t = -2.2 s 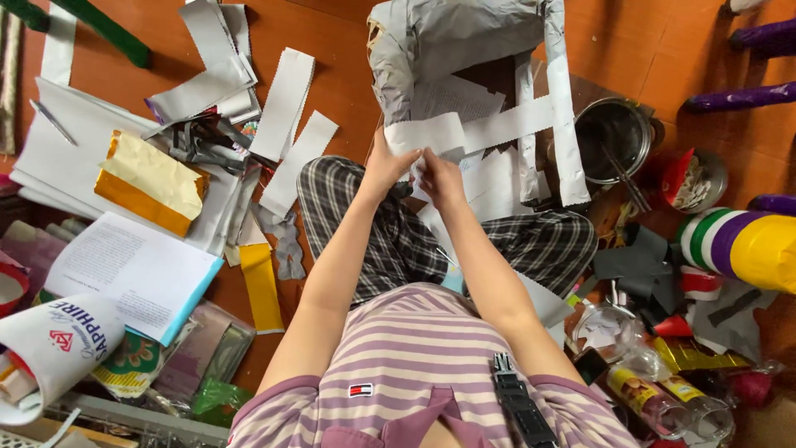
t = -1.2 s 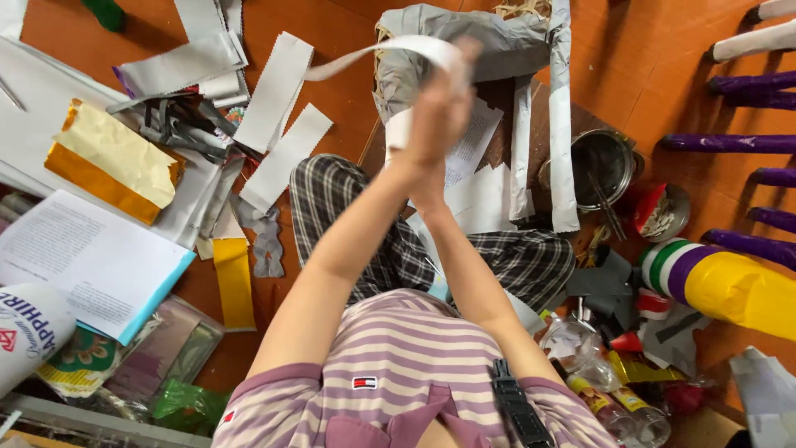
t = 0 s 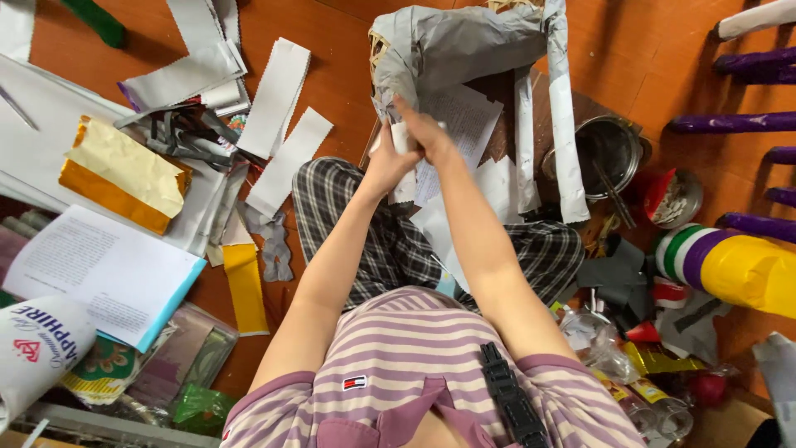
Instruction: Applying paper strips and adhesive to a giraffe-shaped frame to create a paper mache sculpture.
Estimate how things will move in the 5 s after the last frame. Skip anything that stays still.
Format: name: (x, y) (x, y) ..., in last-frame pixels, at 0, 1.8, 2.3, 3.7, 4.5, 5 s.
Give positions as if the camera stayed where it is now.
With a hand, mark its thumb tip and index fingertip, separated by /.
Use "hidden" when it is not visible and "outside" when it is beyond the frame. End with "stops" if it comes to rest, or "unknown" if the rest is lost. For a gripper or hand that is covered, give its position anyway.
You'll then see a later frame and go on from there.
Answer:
paper-covered bamboo giraffe frame: (463, 52) (452, 35) (462, 49) stops
white paper strip: (392, 137) (442, 83) (413, 111) (427, 105) (420, 110) (396, 118)
left hand: (427, 158)/(390, 119) (398, 104)/(370, 88) (413, 115)/(415, 123) (401, 110)/(418, 129) (427, 129)/(419, 132) (434, 136)/(425, 135)
right hand: (389, 97)/(395, 129) (424, 88)/(430, 98) (372, 168)/(414, 148) (441, 105)/(451, 126) (398, 119)/(418, 101) (395, 85)/(398, 109)

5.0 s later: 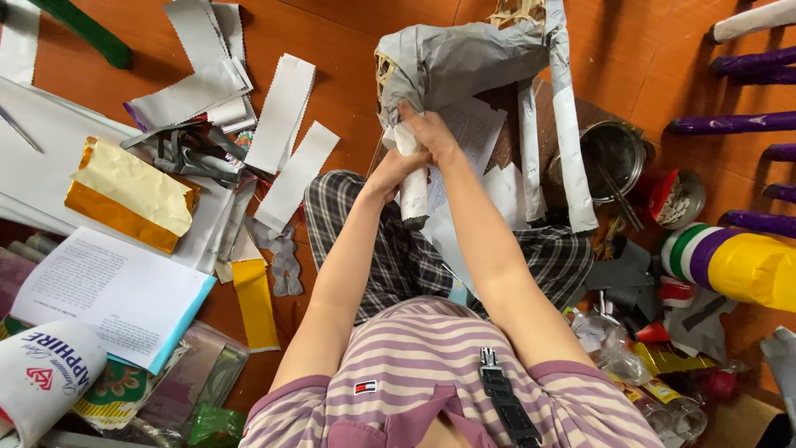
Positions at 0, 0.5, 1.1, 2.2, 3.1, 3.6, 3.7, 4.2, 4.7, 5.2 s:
paper-covered bamboo giraffe frame: (468, 65) (468, 70) (468, 73) (481, 48) (324, 48) (349, 40) (344, 50) (263, 84) (271, 30) (271, 30)
white paper strip: (400, 137) (363, 94) (394, 80) hidden hidden hidden hidden hidden hidden hidden
white paper strip: (544, 314) (544, 314) (544, 314) (544, 314) (544, 314) (544, 314) (544, 314) (478, 295) (502, 304) (481, 283)
left hand: (440, 154)/(430, 152) (370, 103)/(369, 108) (389, 87)/(381, 64) (437, 160)/(423, 151) (361, 273)/(323, 238) (366, 239)/(300, 193) (361, 234)/(295, 188) (319, 235)/(329, 229) (469, 242)/(493, 226) (466, 222)/(488, 216)
right hand: (399, 105)/(402, 128) (407, 103)/(385, 117) (408, 150)/(413, 149) (448, 157)/(449, 137) (410, 266)/(417, 207) (411, 212)/(417, 173) (413, 208)/(420, 166) (481, 272)/(493, 245) (491, 269)/(500, 251) (530, 285)/(524, 283)

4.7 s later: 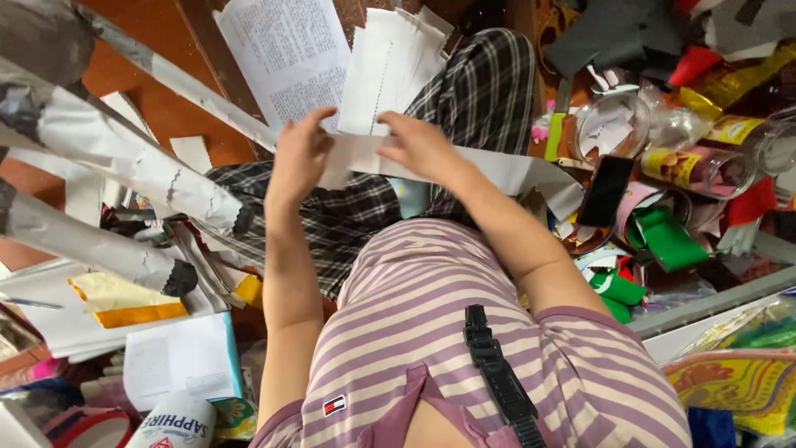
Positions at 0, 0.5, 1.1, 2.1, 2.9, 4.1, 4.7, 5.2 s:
white paper strip: (454, 164) (417, 159) (415, 172) (350, 131) (318, 56) (325, 53) (325, 57) (328, 43)
thin glue brush: outside outside outside outside outside outside outside (346, 139)
left hand: (331, 145)/(336, 109) (314, 126)/(328, 100) (386, 155)/(387, 160) (306, 117)/(310, 108) (329, 110)/(311, 105) (330, 118)/(324, 115) (329, 141)/(332, 127) (335, 122)/(340, 122)
right hand: (380, 151)/(375, 125) (422, 140)/(418, 142) (383, 141)/(392, 157) (318, 58)/(316, 68) outside (413, 36)/(401, 36) (316, 29)/(289, 5) (377, 178)/(363, 159)

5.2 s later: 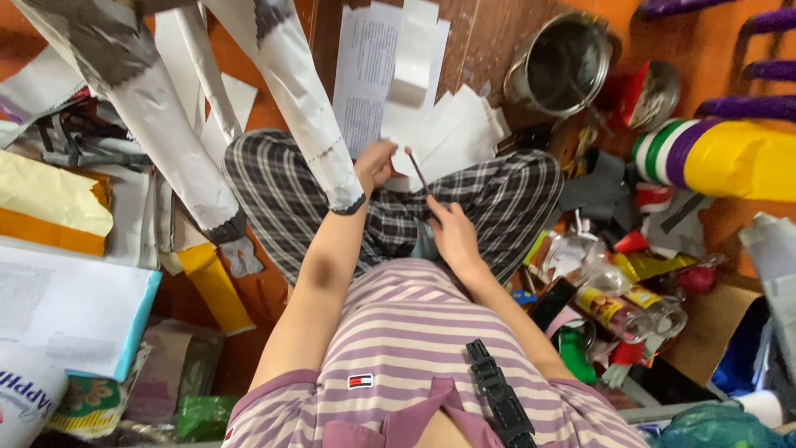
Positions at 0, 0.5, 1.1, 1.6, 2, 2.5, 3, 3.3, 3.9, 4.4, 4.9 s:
white paper strip: (408, 87) (408, 100) (416, 100) (423, 105) (488, 107) (408, 163) (291, 208) (181, 77) (195, 80) (209, 71) (208, 66)
thin glue brush: (419, 175) (439, 213) (436, 57) (530, 103) (573, 140) hidden hidden hidden hidden hidden hidden
left hand: (396, 153)/(394, 153) (389, 133)/(384, 131) (397, 144)/(391, 142) (414, 153)/(413, 146) (498, 124)/(489, 89) (362, 154)/(393, 132) (218, 211)/(224, 203) (85, 109)/(82, 108) (127, 122)/(135, 126) (171, 88)/(165, 81) (151, 61)/(167, 77)
right hand: (430, 220)/(426, 198) (445, 236)/(439, 217) (445, 96)/(439, 73) (525, 112)/(524, 112) (564, 139)/(550, 124) (483, 267)/(494, 257) (307, 280)/(347, 289) (209, 49)/(236, 74) (246, 32)/(243, 32) (260, 63)/(278, 78) (242, 63)/(255, 92)

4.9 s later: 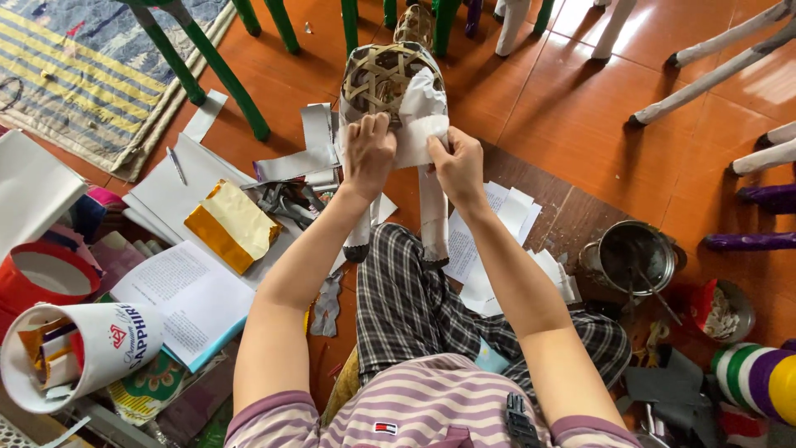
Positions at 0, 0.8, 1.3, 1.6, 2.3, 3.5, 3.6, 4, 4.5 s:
paper-covered bamboo giraffe frame: (393, 100) (393, 100) (393, 100) (393, 100) (393, 100) (393, 140) (388, 142) (383, 116) (383, 116)
white paper strip: (413, 139) (361, 123) (365, 126) (365, 127) (369, 135) hidden hidden hidden hidden
white paper strip: (515, 212) (515, 212) (515, 212) (515, 212) (515, 212) (515, 212) (515, 212) (515, 212) (508, 231)
left hand: (387, 133)/(389, 141) (340, 109)/(347, 116) (344, 102)/(347, 103) (346, 98)/(339, 92) (343, 92)/(360, 106) (373, 210)/(349, 184) (348, 210)/(354, 198) (470, 271)/(468, 270) (476, 280)/(467, 268)
right hand: (432, 140)/(431, 153) (396, 157)/(395, 110) (389, 133)/(388, 92) (387, 132)/(388, 95) (388, 128)/(386, 92) (419, 231)/(459, 179) (443, 239)/(470, 194) (585, 272)/(590, 262) (588, 291)/(601, 278)

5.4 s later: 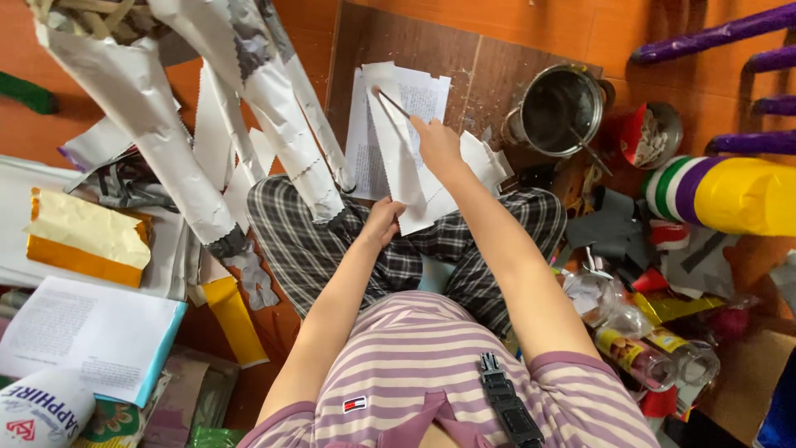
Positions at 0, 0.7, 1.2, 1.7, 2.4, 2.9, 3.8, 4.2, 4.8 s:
white paper strip: (396, 143) (392, 139) (391, 142) (393, 151) (409, 180) (417, 176) (300, 22) (269, 62) (267, 117)
thin glue brush: (396, 106) (420, 215) (427, 235) (456, 196) (423, 133) (578, 142) hidden hidden (581, 242)
left hand: (404, 208)/(403, 198) (400, 190)/(405, 185) (390, 185)/(392, 177) (397, 198)/(395, 191) (407, 224)/(412, 215) (418, 194)/(418, 175) (236, 75)/(250, 61) (203, 103)/(254, 102) (289, 129)/(328, 157)
right hand: (427, 136)/(414, 120) (453, 246)/(443, 230) (450, 269)/(444, 260) (472, 234)/(463, 214) (436, 161)/(428, 148) (569, 171)/(577, 159) (329, 47)/(318, 11) (286, 96)/(279, 78) (283, 140)/(293, 143)

